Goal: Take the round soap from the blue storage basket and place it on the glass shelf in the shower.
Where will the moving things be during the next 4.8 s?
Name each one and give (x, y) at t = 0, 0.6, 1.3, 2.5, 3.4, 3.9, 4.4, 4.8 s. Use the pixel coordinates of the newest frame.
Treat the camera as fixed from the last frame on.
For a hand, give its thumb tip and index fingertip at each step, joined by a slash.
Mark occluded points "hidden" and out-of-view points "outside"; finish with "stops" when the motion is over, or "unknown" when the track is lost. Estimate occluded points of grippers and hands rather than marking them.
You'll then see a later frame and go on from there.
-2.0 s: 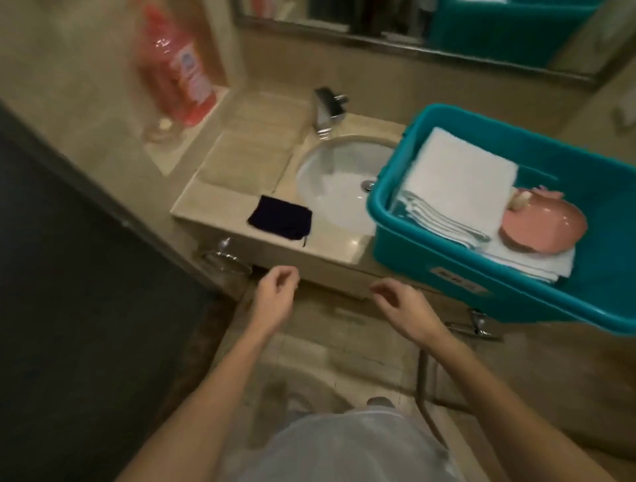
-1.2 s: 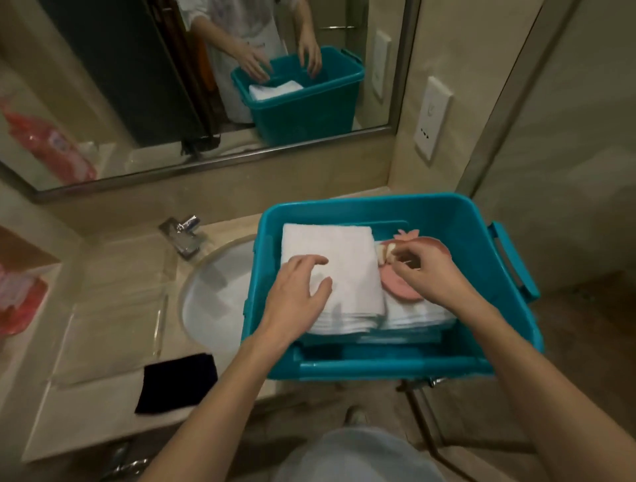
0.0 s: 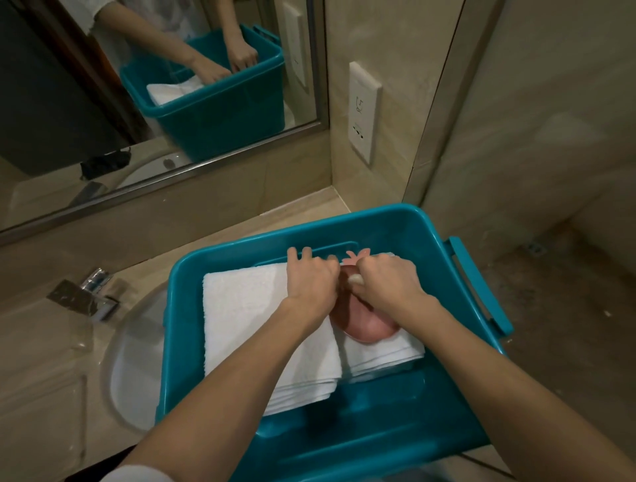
white heart-shaped soap: (330, 270) (329, 251) (301, 278) outside outside outside outside outside
white heart-shaped soap: (355, 279) (352, 258) (336, 271) outside hidden outside outside outside
left hand: (330, 275)/(327, 270) (339, 247)/(326, 255) (303, 279)/(302, 265) outside unknown
right hand: (351, 269)/(364, 260) (352, 257)/(360, 261) (339, 269)/(341, 263) outside unknown

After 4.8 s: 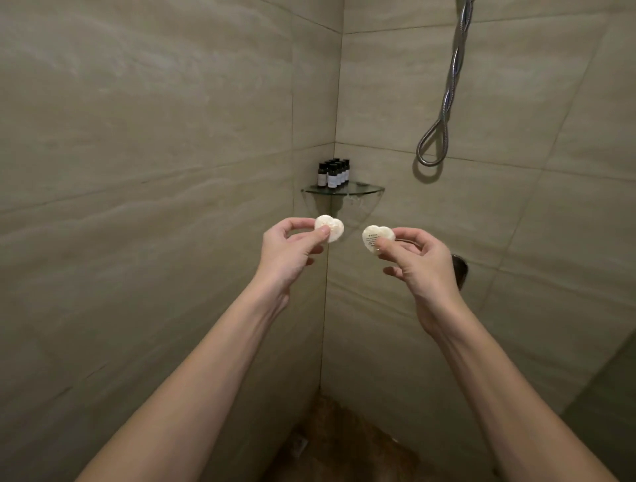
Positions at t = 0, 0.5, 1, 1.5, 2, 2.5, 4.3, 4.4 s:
white heart-shaped soap: (329, 228) (343, 182) (361, 178) (363, 180) (363, 183) (360, 182) hidden hidden
white heart-shaped soap: (378, 238) (379, 198) (383, 188) (375, 184) (375, 185) (371, 184) hidden hidden
left hand: (328, 228)/(318, 225) (340, 184)/(337, 179) (360, 180)/(359, 173) (362, 177)/(360, 173) (366, 181)/(359, 174) (360, 179)/(353, 176) unknown
right hand: (379, 240)/(386, 233) (380, 199)/(384, 197) (385, 188)/(388, 185) (376, 182)/(377, 179) (374, 186)/(375, 178) (366, 186)/(371, 182) outside outside

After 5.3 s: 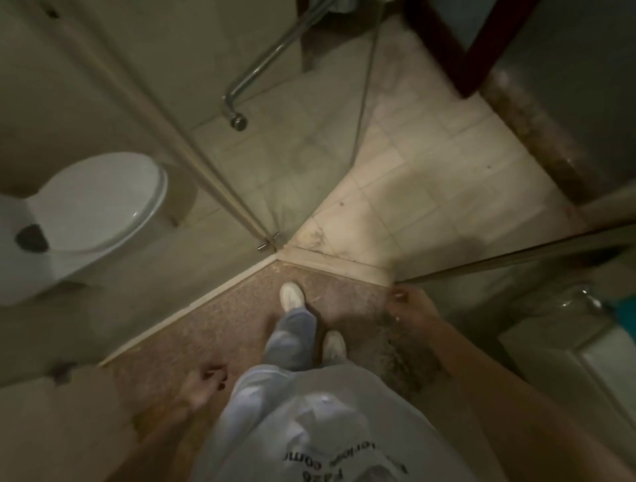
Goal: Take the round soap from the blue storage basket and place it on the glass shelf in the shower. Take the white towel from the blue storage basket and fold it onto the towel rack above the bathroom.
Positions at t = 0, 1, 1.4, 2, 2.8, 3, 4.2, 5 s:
left hand: (220, 375)/(223, 375) (353, 138)/(354, 138) (413, 89)/(412, 94) (595, 83)/(597, 85) outside outside outside outside
right hand: (383, 305)/(386, 299) (449, 202)/(447, 207) (534, 148)/(530, 154) (635, 177)/(626, 190) outside outside outside outside

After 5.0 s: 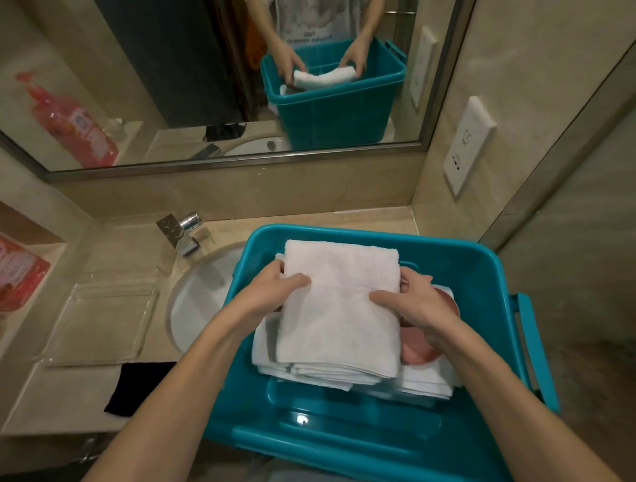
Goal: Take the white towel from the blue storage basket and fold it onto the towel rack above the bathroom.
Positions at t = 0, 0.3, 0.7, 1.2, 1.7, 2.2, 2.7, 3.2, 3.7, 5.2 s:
plain white folded towel: (340, 308) (345, 278) (382, 323) hidden hidden hidden hidden hidden hidden hidden
left hand: (310, 274)/(300, 274) (311, 238)/(305, 236) (348, 254)/(350, 228) unknown
right hand: (367, 293)/(375, 274) (392, 265)/(394, 256) (452, 374)/(493, 346) unknown

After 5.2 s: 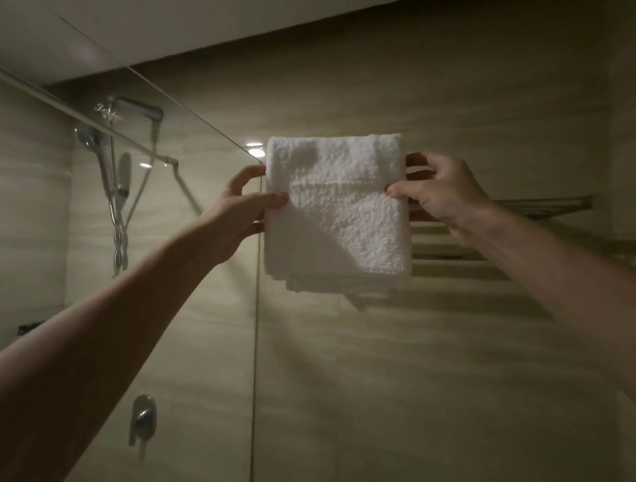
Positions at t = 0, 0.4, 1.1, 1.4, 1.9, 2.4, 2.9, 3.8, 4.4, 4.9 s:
plain white folded towel: (337, 209) (329, 174) (335, 194) (333, 199) (332, 198) (324, 207) hidden hidden hidden hidden
left hand: (287, 203)/(278, 174) (295, 168)/(289, 145) (307, 186)/(306, 189) (313, 183)/(309, 192) (310, 195)/(311, 194) (362, 376)/(363, 358) outside outside unknown
right hand: (388, 190)/(392, 166) (366, 157)/(370, 137) (361, 184)/(362, 187) (360, 186)/(365, 192) (345, 207)/(349, 196) (402, 377)/(397, 353) outside unknown

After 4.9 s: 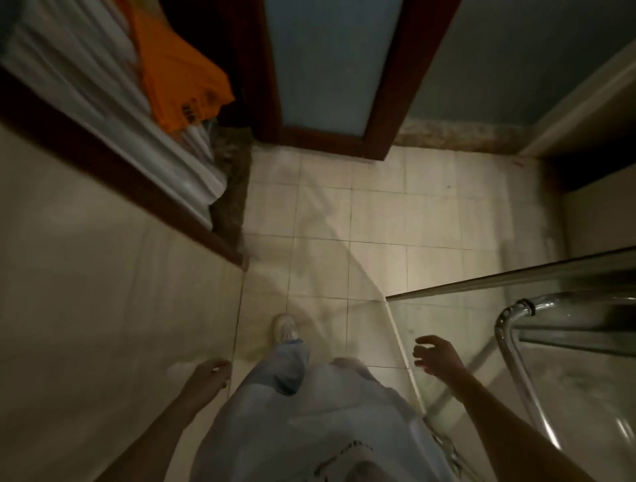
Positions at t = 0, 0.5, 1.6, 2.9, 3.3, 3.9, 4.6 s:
left hand: (228, 370)/(231, 371) (260, 213)/(263, 216) (442, 81)/(441, 85) outside outside outside outside
right hand: (417, 356)/(416, 349) (387, 315)/(388, 313) (483, 207)/(482, 216) outside outside outside outside

